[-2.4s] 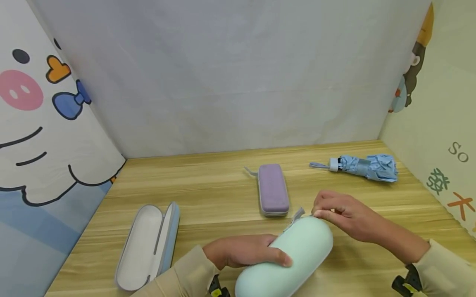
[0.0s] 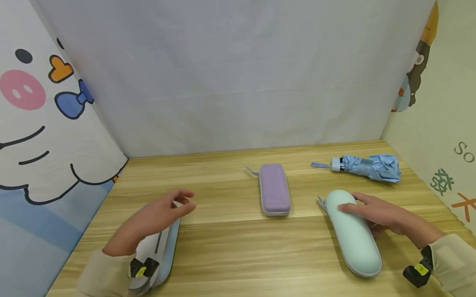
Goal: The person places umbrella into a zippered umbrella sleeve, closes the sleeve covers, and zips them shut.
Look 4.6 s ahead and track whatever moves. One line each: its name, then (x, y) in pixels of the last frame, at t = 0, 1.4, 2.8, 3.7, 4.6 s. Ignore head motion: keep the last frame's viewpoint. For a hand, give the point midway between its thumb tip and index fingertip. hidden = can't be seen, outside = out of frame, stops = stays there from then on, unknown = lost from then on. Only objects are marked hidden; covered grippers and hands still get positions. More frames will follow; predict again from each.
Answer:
light blue zippered case: (154, 248) (174, 254) (219, 255) (236, 257) (250, 259)
folded blue umbrella: (367, 167) (365, 167) (366, 169) (279, 204) (264, 261)
left hand: (196, 198) (175, 208) (203, 215) (223, 218) (242, 222)
right hand: (336, 196) (359, 167) (357, 168) (280, 197) (260, 252)

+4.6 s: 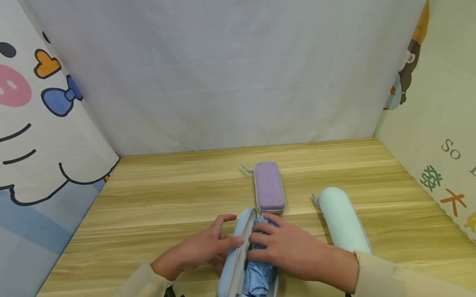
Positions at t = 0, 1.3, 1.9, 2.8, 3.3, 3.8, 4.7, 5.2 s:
light blue zippered case: (245, 257) (255, 259) (264, 260) (265, 258) (260, 251) (263, 252) (261, 243) (254, 226)
folded blue umbrella: (260, 260) (269, 257) (276, 255) hidden hidden hidden hidden hidden
left hand: (237, 221) (247, 237) (253, 233) (261, 227) (259, 221) (261, 216) (252, 206) (243, 196)
right hand: (255, 250) (267, 234) (271, 227) (272, 228) (267, 214) (267, 213) (267, 217) (266, 226)

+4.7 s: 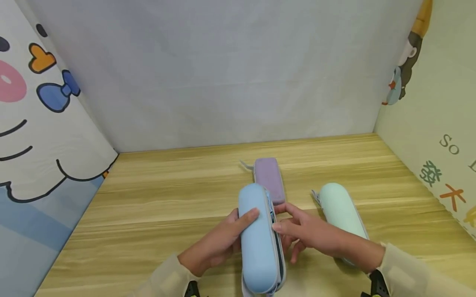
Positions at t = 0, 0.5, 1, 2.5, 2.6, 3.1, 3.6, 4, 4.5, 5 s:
light blue zippered case: (261, 239) (254, 223) (253, 225) (252, 231) (251, 230) (258, 230) (249, 240) (248, 249) (243, 240) (246, 228)
left hand: (252, 202) (243, 193) (245, 195) (259, 208) (259, 209) (262, 224) (261, 234) (264, 243) (258, 219) (250, 196)
right hand: (267, 214) (266, 222) (262, 228) (267, 206) (268, 207) (262, 206) (264, 215) (273, 210) (283, 200) (270, 214)

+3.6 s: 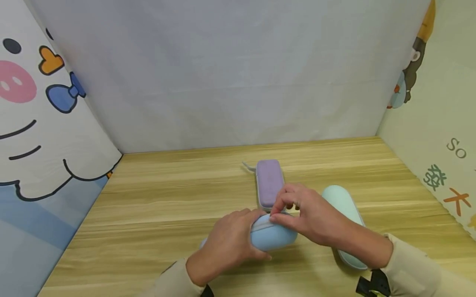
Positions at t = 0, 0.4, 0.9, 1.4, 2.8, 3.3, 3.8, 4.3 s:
light blue zippered case: (254, 238) (254, 247) (249, 239) (252, 227) (242, 195) (244, 187) (245, 186) (229, 228)
left hand: (264, 233) (268, 242) (263, 218) (255, 197) (210, 176) (209, 174) (210, 176) (222, 183)
right hand: (269, 215) (278, 210) (287, 201) (274, 214) (279, 218) (276, 209) (269, 209) (291, 208)

